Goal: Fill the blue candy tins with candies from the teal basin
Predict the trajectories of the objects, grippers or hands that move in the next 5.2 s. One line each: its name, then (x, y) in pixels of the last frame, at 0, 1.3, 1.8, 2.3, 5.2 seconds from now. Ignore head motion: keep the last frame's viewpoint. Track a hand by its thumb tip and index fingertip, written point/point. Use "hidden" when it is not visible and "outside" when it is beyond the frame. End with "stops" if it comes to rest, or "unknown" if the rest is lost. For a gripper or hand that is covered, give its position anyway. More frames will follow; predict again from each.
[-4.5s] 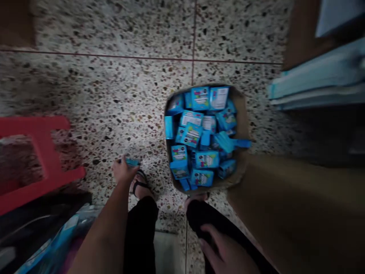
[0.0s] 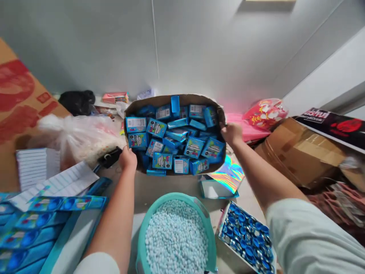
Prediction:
cardboard box of blue tins: (174, 135) (176, 152) (179, 147) (180, 151) (178, 168)
blue candy tin: hidden (180, 205) (180, 205) (180, 205) outside
right hand: (220, 125)/(224, 129) (221, 149)/(218, 148) unknown

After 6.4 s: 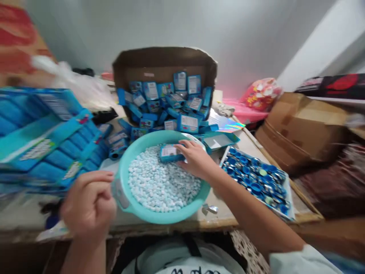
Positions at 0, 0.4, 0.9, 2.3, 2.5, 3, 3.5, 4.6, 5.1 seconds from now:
blue candy tin: (171, 153) (169, 154) (170, 154) (145, 145) (143, 143) (143, 143) (145, 148) (148, 148) (149, 147)
handful of white and blue candies: hidden hidden hidden hidden hidden hidden (158, 163) (161, 124) (159, 127)
left hand: (100, 193)/(108, 200) (79, 204)/(89, 205) (119, 147)/(123, 142) (150, 148)/(143, 139) (148, 145)/(141, 137) (146, 142)/(139, 133) (150, 149)/(150, 144) (153, 154)/(155, 142) (154, 154)/(155, 145)
right hand: (177, 162)/(173, 148) (174, 163)/(166, 148) (172, 163)/(169, 146) (150, 191)/(151, 165) (147, 192)/(151, 166) (149, 177)/(152, 169) (154, 174)/(154, 168) (158, 111)/(158, 116) (156, 115)/(156, 119)

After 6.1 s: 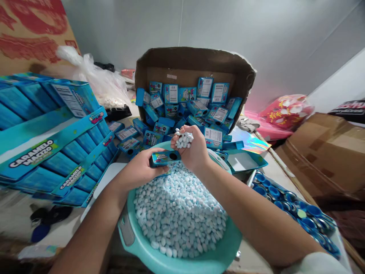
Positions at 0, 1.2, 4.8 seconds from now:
handful of white and blue candies: (184, 140) (175, 150) hidden
left hand: (172, 168)/(171, 154) (171, 167)/(171, 153) (175, 183)/(172, 162)
right hand: (184, 126)/(183, 133) (180, 119)/(166, 138) unknown

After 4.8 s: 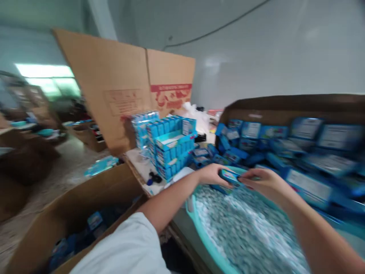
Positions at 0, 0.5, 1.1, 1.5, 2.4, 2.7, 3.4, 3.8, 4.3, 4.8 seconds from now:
blue candy tin: (231, 177) (232, 168) (234, 174) (235, 176) (237, 185) (235, 186) (236, 184) (234, 182) stops
handful of white and blue candies: hidden hidden hidden (251, 192) (249, 171) (248, 172) (246, 167) (239, 173) (234, 173) (246, 170)
left hand: (235, 193)/(236, 180) (238, 174)/(241, 163) (233, 174)/(236, 167) (231, 178)/(235, 169) (233, 185)/(241, 178) (233, 188)/(241, 178) (234, 186)/(242, 176) (235, 181)/(242, 174) (233, 181)/(239, 181) (232, 181)/(240, 178)

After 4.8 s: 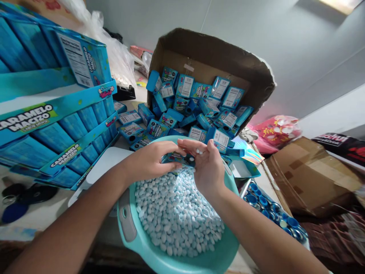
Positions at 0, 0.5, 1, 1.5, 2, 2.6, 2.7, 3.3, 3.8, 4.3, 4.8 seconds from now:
blue candy tin: (179, 158) (180, 159) (177, 156) (107, 141) (113, 159) stops
left hand: (182, 166)/(188, 158) (180, 169)/(175, 158) (179, 164)/(167, 151) (120, 149)/(90, 120) (80, 183)/(72, 176) (15, 210)/(11, 214) (19, 209)/(15, 212) (16, 212)/outside (17, 212)/(1, 213) (17, 213)/(8, 218) (17, 213)/(9, 220)
right hand: (210, 137)/(187, 144) (196, 143)/(178, 145) (191, 144)/(178, 136) (169, 181)/(164, 165) (170, 185)/(170, 188) (172, 174)/(173, 178) (170, 173)/(171, 177) (116, 145)/(106, 144) (150, 176)/(150, 168) (161, 175)/(161, 177) (112, 145)/(108, 146)

